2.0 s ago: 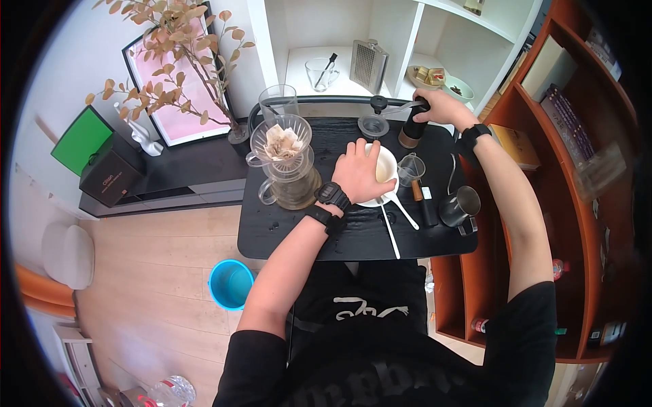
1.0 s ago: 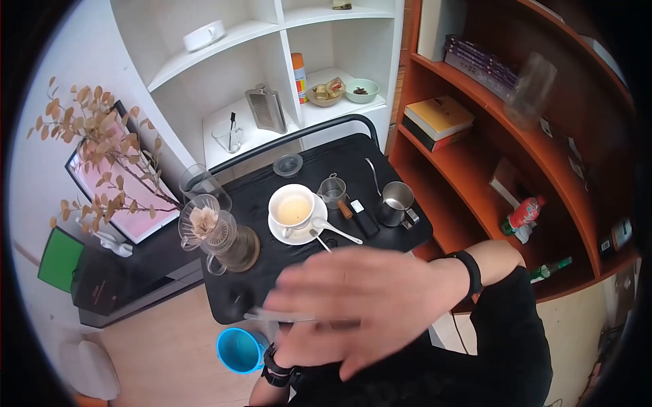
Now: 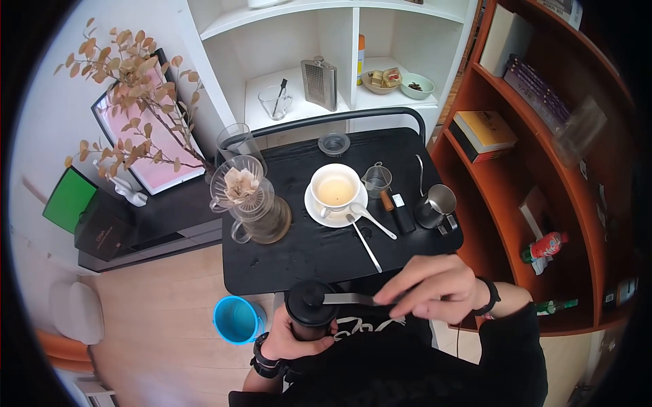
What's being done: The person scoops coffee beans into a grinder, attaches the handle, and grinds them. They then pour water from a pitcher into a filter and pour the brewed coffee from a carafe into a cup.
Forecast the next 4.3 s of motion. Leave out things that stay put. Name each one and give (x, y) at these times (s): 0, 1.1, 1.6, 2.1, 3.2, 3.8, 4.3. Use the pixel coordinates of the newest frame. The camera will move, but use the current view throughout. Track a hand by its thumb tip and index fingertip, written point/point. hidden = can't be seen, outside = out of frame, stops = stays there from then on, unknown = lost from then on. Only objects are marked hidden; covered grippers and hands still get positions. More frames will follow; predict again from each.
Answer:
black hand coffee grinder body: (311, 326) (320, 317) (347, 304) (326, 290) (337, 284) (346, 289) (324, 293)
grinder crank handle with lid and black knob: (351, 299) (381, 273) (367, 306) (361, 302) (361, 306) (365, 306) (370, 292)
left hand: (331, 340)/(329, 310) (340, 341)/(335, 297) (356, 326)/(353, 287) (342, 315)/(329, 281) (341, 298)/(328, 269) (346, 308)/(338, 277) (336, 309)/(325, 275)
right hand: (418, 319)/(397, 325) (392, 247)/(395, 242) (353, 376)/(359, 349) (391, 345)/(405, 329) (379, 354)/(385, 339) (371, 358)/(381, 339) (392, 312)/(399, 308)

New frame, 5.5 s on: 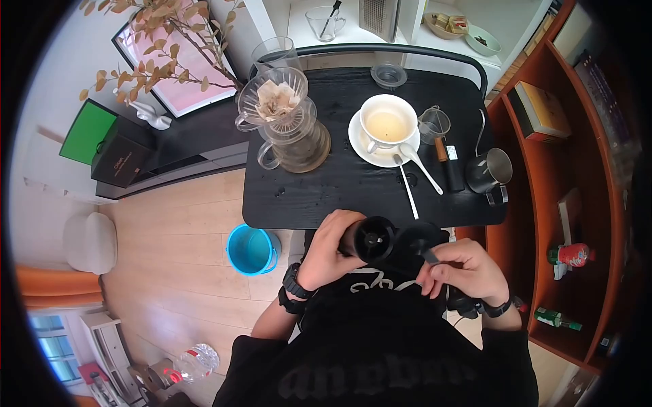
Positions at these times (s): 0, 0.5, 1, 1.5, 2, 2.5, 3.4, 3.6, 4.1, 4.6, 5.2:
black hand coffee grinder body: (369, 239) (353, 206) (349, 186) stops
grinder crank handle with lid and black knob: (432, 259) (432, 236) (438, 225) (388, 241) (372, 256) (323, 262) (282, 252) (286, 249) (288, 255) (286, 265) (289, 260)
long thin metal spoon: (407, 187) (407, 187) (407, 187) (407, 187) (407, 187) (419, 183) (374, 194) (361, 195) (347, 86) (333, 77) (390, 192)
left hand: (370, 255)/(363, 219) (371, 224)/(357, 197) (346, 240)/(311, 208) (398, 311)/(394, 287) (357, 336)/(338, 302) (327, 336)/(293, 304) (302, 303)/(271, 274) (305, 301)/(273, 274) (309, 309)/(276, 282) (297, 314)/(265, 288) (295, 309)/(264, 283)
right hand: (433, 269)/(422, 275) (434, 237)/(419, 260) (436, 237)/(415, 238) (393, 259)/(381, 255) (430, 224)/(435, 223) (429, 209)/(435, 210) (463, 192)/(447, 186) (426, 199)/(414, 190) (409, 92)/(388, 80) (394, 111)/(379, 94) (432, 198)/(423, 192)

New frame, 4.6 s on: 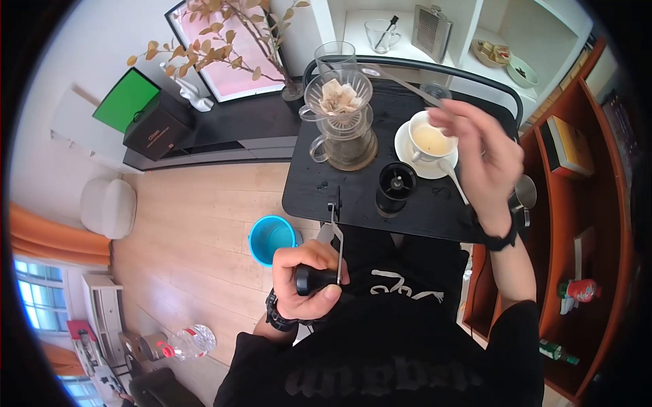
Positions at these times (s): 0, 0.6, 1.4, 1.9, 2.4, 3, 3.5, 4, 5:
grinder crank handle with lid and black knob: (339, 242) (344, 237) (338, 250) (355, 248) (342, 258) (346, 242) (335, 244) stops
long thin metal spoon: (407, 86) (465, 184) (452, 108) (482, 205) (399, 83) (485, 199) (440, 93) (439, 135) (400, 79)
left hand: (340, 291)/(315, 261) (341, 285)/(316, 256) (336, 296)/(310, 268) (353, 294)/(329, 264) (339, 302)/(314, 274) (334, 285)/(315, 256) (331, 281)/(311, 256) stops
right hand: (451, 123)/(441, 107) (471, 202)/(464, 197) (476, 129)/(464, 118) (466, 206)/(459, 198) (427, 108)/(416, 95) (481, 197)/(473, 190) (482, 120)/(468, 108) (490, 131)/(476, 131) (448, 109)/(442, 92)

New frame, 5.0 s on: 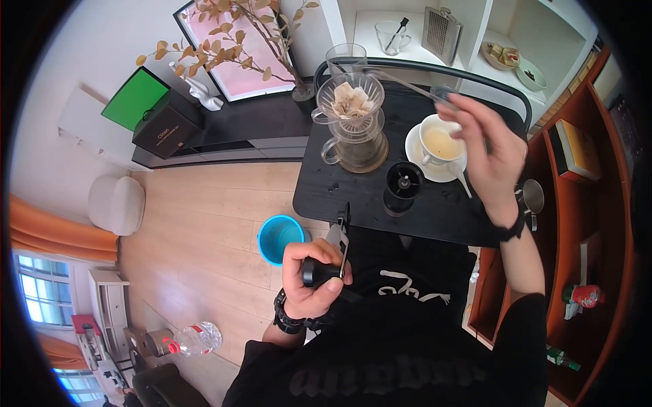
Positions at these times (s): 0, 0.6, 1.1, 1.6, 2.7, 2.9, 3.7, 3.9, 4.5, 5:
grinder crank handle with lid and black knob: (345, 244) (352, 241) (350, 243) (346, 248) (350, 231) (351, 232) (363, 236) (366, 232) (416, 238) (422, 212)
long thin metal spoon: (413, 88) (462, 172) (444, 173) (388, 106) (459, 189) (456, 192) (457, 199) (457, 197) (466, 196) (466, 196)
left hand: (343, 283)/(322, 256) (347, 283)/(325, 254) (345, 282)/(324, 253) (340, 286)/(321, 260) (348, 269)/(328, 242) (348, 270)/(328, 244) (350, 273)/(329, 244) (358, 280)/(336, 246) (429, 309)/(431, 304) (386, 155)/(406, 148)
right hand: (459, 116)/(453, 99) (509, 176)/(500, 173) (484, 179)/(472, 170) (418, 123)/(412, 110) (475, 214)/(473, 204) (467, 217)/(469, 215) (472, 216)/(476, 216) (472, 216)/(475, 217) (422, 253)/(410, 259) (423, 210)/(411, 232)

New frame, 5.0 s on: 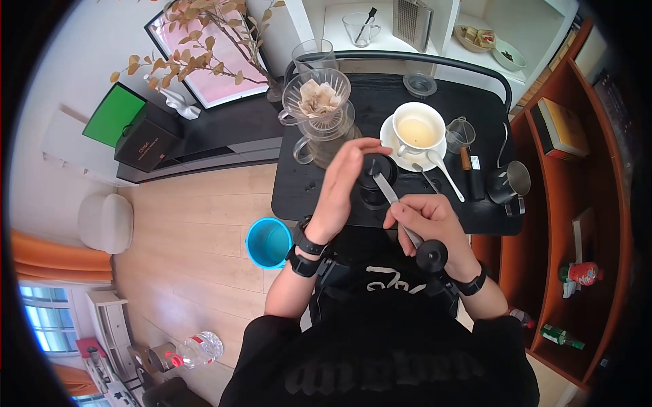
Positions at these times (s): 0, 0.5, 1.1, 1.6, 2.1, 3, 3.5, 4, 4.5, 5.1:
black hand coffee grinder body: (374, 187) (381, 185) (382, 189) (380, 184) (382, 196) (412, 245) (368, 215) (399, 227) (409, 230) (405, 228)
grinder crank handle with lid and black knob: (397, 207) (405, 207) (404, 207) (406, 207) (429, 219) (466, 261) (551, 268) (455, 245) (450, 245) (439, 235)
left hand: (353, 151)/(377, 140) (374, 147)/(401, 158) (395, 159)/(405, 171) (399, 188)/(404, 170) (393, 213)/(385, 179) (408, 265)/(416, 219) (377, 243)/(369, 198) (394, 251)/(391, 208) (397, 257)/(394, 208) (398, 248)/(392, 211)
right hand: (397, 204)/(387, 228) (405, 203)/(392, 226) (406, 205)/(392, 231) (407, 207)/(396, 233) (450, 247)/(439, 221) (448, 266)/(454, 260) (511, 245)/(504, 263) (465, 242)/(447, 269) (447, 252)/(438, 265) (425, 250)/(426, 240)

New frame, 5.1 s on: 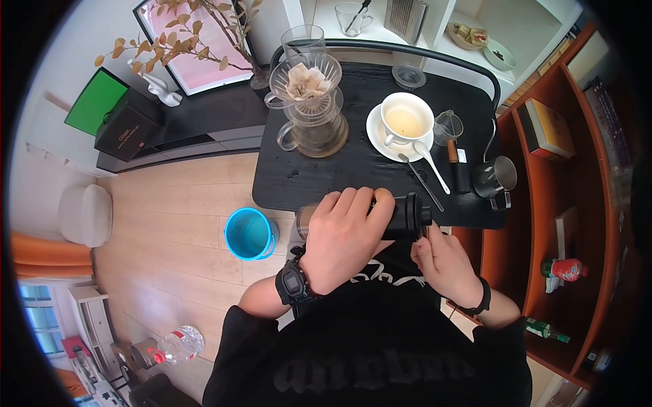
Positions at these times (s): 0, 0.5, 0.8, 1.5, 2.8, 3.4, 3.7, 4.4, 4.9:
black hand coffee grinder body: (392, 218) (390, 220) (376, 214) (370, 191) (368, 184) (363, 188) (389, 204) (471, 61) (464, 78)
grinder crank handle with lid and black knob: (428, 226) (421, 228) (419, 240) (407, 212) (393, 210) (403, 203) (441, 225) (506, 52) (491, 65)
left hand: (386, 238)/(382, 199) (388, 241)/(381, 203) (388, 228)/(384, 187) (391, 200)/(382, 159) (357, 162)/(377, 161) (375, 198)/(364, 166) (390, 221)/(383, 177) (347, 233)/(344, 204) (339, 251)/(337, 224)
right hand: (414, 241)/(414, 231) (414, 244)/(425, 234) (416, 267)/(412, 247) (425, 236)/(405, 217) (389, 161)/(398, 185) (396, 206)/(400, 180) (385, 217)/(405, 171) (467, 39)/(471, 37) (460, 61)/(467, 60)

